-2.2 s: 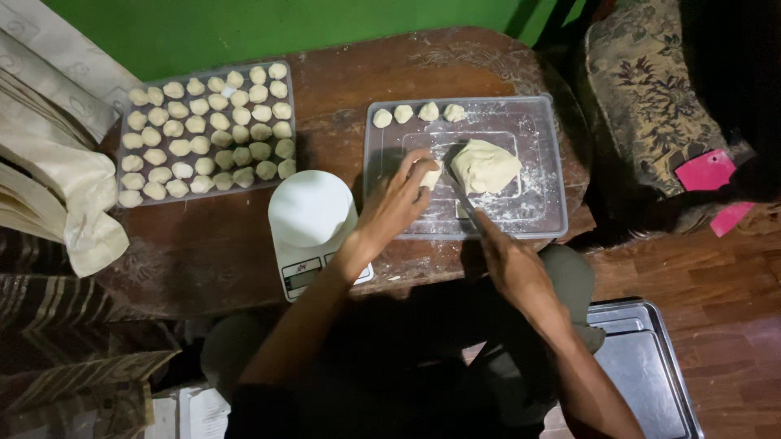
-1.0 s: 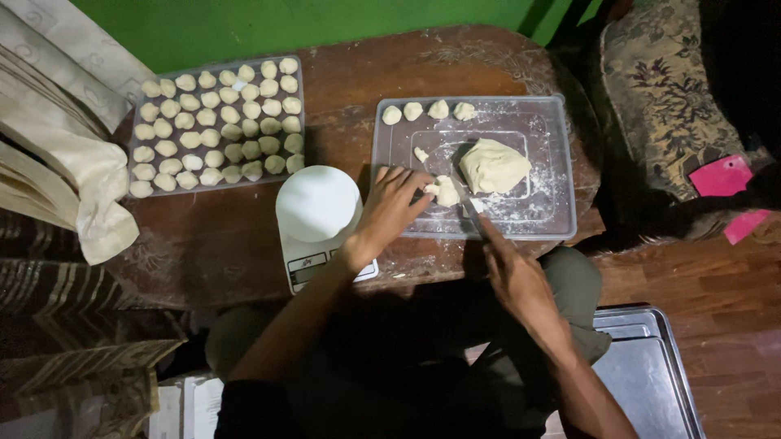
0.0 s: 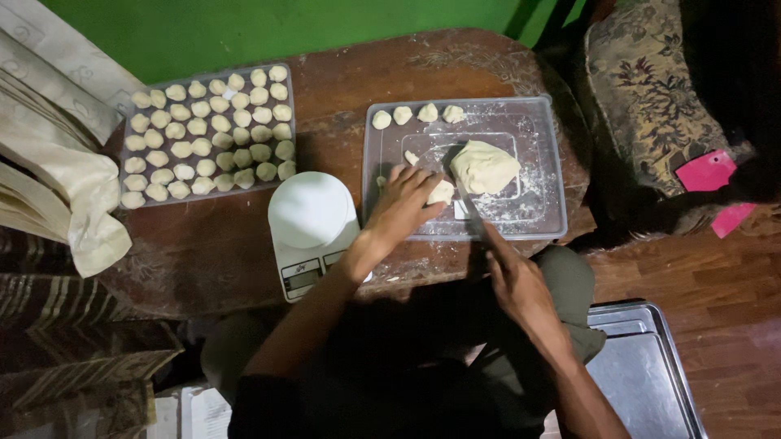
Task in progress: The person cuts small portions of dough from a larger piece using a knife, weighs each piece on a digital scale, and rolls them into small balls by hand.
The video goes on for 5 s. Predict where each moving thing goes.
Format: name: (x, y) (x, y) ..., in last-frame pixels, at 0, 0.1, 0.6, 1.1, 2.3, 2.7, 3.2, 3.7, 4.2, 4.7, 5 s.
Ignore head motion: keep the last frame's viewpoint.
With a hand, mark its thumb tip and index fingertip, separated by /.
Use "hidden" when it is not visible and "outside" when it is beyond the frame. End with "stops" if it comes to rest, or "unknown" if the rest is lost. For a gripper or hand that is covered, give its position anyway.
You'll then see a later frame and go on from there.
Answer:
kitchen knife: (472, 212) (473, 211) (470, 212) (468, 212) (458, 199) (462, 206) (463, 209) (456, 222) (453, 218) stops
cut chunk of dough: (441, 191) (440, 189) (432, 199) hidden (424, 210) (427, 192) (429, 190) (434, 197) (437, 195) stops
left hand: (443, 207)/(443, 177) (441, 201)/(440, 179) (439, 185)/(425, 183) (443, 221)/(446, 200) (423, 225)/(422, 200) (433, 203)/(426, 184) (433, 208)/(430, 185) (429, 211)/(430, 196) (428, 212)/(432, 197) (431, 211)/(433, 196) (424, 210)/(424, 197)
right hand: (489, 259)/(483, 223) (491, 257)/(485, 221) (482, 252)/(475, 216) (480, 254)/(474, 219) (468, 240)/(461, 201) (474, 249)/(466, 210) (474, 251)/(466, 213) (468, 275)/(457, 232) (472, 273)/(459, 237) (467, 270)/(453, 230) (474, 258)/(461, 232)

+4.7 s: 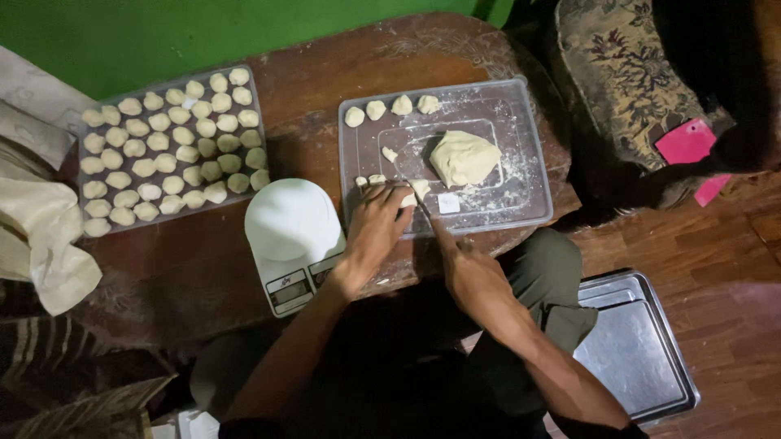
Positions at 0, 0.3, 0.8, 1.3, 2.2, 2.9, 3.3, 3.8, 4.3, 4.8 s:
kitchen knife: (430, 215) (430, 215) (461, 212) (456, 212) (430, 217) (420, 197) (416, 204) stops
cut chunk of dough: (420, 190) (420, 191) (421, 195) (419, 203) (386, 183) stops
small dough portion: (408, 200) (402, 199) hidden hidden (256, 218) (239, 228) (219, 234) (237, 231) (244, 220) (224, 238)
left hand: (412, 208)/(412, 193) (404, 208)/(404, 195) (417, 185)/(417, 174) (418, 210)/(416, 197) (258, 214)/(261, 204) (243, 225)/(244, 214) (224, 228)/(225, 217) (246, 225)/(243, 213) (274, 218)/(270, 199) (217, 240)/(182, 207)
right hand: (454, 267)/(436, 226) (461, 253)/(445, 227) (484, 248)/(471, 216) (480, 247)/(471, 213) (455, 244)/(448, 210) (444, 215)/(437, 202) (330, 300)/(319, 281) (346, 282)/(339, 259) (388, 264)/(388, 239) (411, 250)/(413, 223)

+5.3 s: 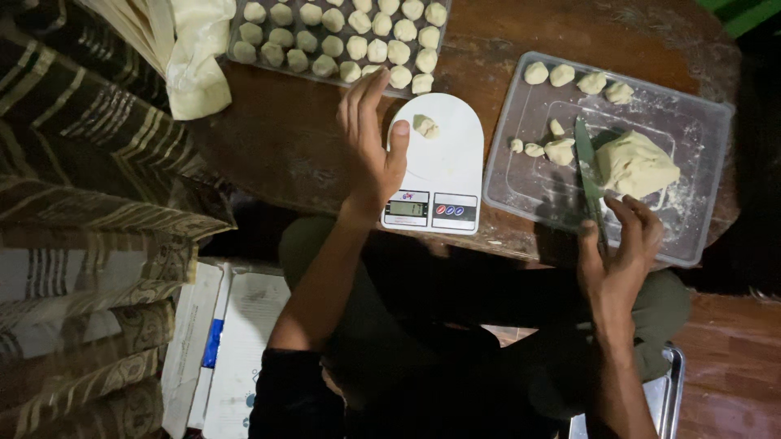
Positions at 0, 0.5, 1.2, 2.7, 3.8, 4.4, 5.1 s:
small dough portion: (425, 126) (425, 126) (425, 126) (425, 126) (591, 169) (539, 155) (562, 165)
tiny dough scrap: (516, 145) (516, 145) (496, 122) (442, 141) hidden hidden hidden
left hand: (401, 123)/(387, 76) (503, 149)/(510, 138) (496, 127)/(507, 110) (433, 119)/(428, 95) (570, 173)/(578, 143) (530, 162)/(530, 145) (539, 161)/(537, 166)
right hand: (590, 225)/(606, 202) (583, 215)/(610, 196) (622, 237)/(628, 220) (620, 237)/(628, 219) (568, 177)/(573, 151) (574, 176)/(556, 135) (557, 178)/(568, 131)

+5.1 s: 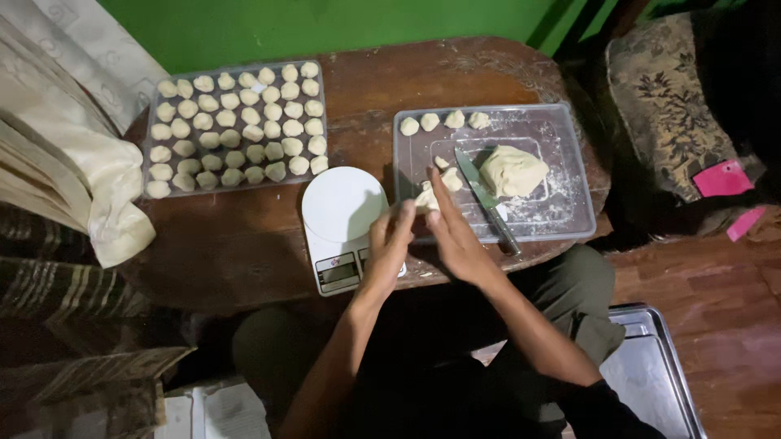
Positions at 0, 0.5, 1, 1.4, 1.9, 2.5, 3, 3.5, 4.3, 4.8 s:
small dough portion: (426, 200) (437, 200) (441, 199) (447, 199) (453, 202) (446, 199) (551, 191) (568, 190) (472, 172) hidden
left hand: (415, 201)/(424, 203) (422, 201)/(433, 198) (448, 212)/(430, 179) (452, 209)/(445, 184) (448, 208)/(445, 187) (446, 211)/(436, 189) (477, 224)/(476, 199) (501, 227)/(504, 209) (480, 163)/(471, 161) (457, 147)/(459, 161)
right hand: (432, 210)/(432, 170) (439, 212)/(439, 172) (504, 192)/(444, 169) (502, 202)/(459, 170) (508, 211)/(484, 159) (455, 217)/(458, 183) (542, 201)/(550, 182) (558, 197)/(562, 179) (498, 189)/(486, 148) (478, 196)/(445, 147)

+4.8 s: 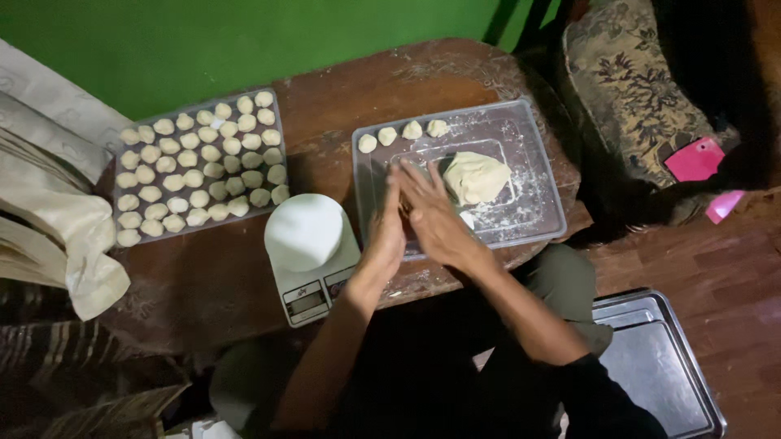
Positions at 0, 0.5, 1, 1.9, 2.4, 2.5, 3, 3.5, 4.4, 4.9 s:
small dough portion: hidden hidden hidden (432, 196) (416, 182) (409, 180) (416, 177) (426, 177) (433, 185) (426, 166)
left hand: (389, 168)/(405, 176) (389, 177)/(399, 165) (386, 169)/(408, 161) (430, 198)/(430, 177) (419, 179)/(429, 186) (410, 175)/(421, 175) (409, 174)/(418, 170) (422, 181)/(418, 158) (422, 175)/(421, 171) (424, 163)/(421, 154)
right hand: (414, 216)/(386, 165) (424, 218)/(414, 155) (423, 181)/(412, 135) (440, 163)/(439, 130) (409, 195)/(405, 168) (417, 193)/(405, 166) (427, 183)/(413, 159) (429, 176)/(420, 161) (422, 191)/(419, 168) (425, 179)/(423, 157)

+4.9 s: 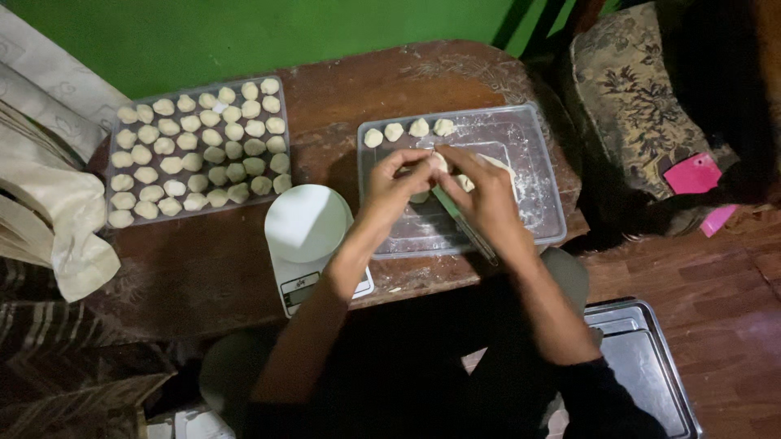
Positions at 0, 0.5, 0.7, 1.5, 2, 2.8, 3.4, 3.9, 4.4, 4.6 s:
kitchen knife: (459, 217) (459, 217) (459, 217) (459, 192) (435, 235) (429, 248) (428, 249) (429, 250) (465, 245) (433, 255)
cut chunk of dough: hidden (419, 188) (418, 189) (411, 198) (412, 215) (418, 218) stops
small dough portion: (437, 163) (474, 115) (473, 116) (468, 121) stops
left hand: (435, 160)/(431, 151) (420, 203)/(411, 182) (419, 205)/(413, 187) (418, 207)/(411, 186) (411, 228)/(408, 210) (414, 231)/(409, 217) (410, 229)/(404, 219) (414, 237)/(409, 224) (407, 227)/(406, 217) (406, 225)/(406, 216)
right hand: (435, 177)/(434, 154) (472, 122)/(469, 110) (478, 118)/(474, 99) (469, 221)/(478, 209) (463, 276)/(454, 232) (458, 299)/(447, 257) (458, 278)/(446, 253) (459, 279)/(443, 251) (475, 255)/(463, 223) (457, 280)/(441, 251)

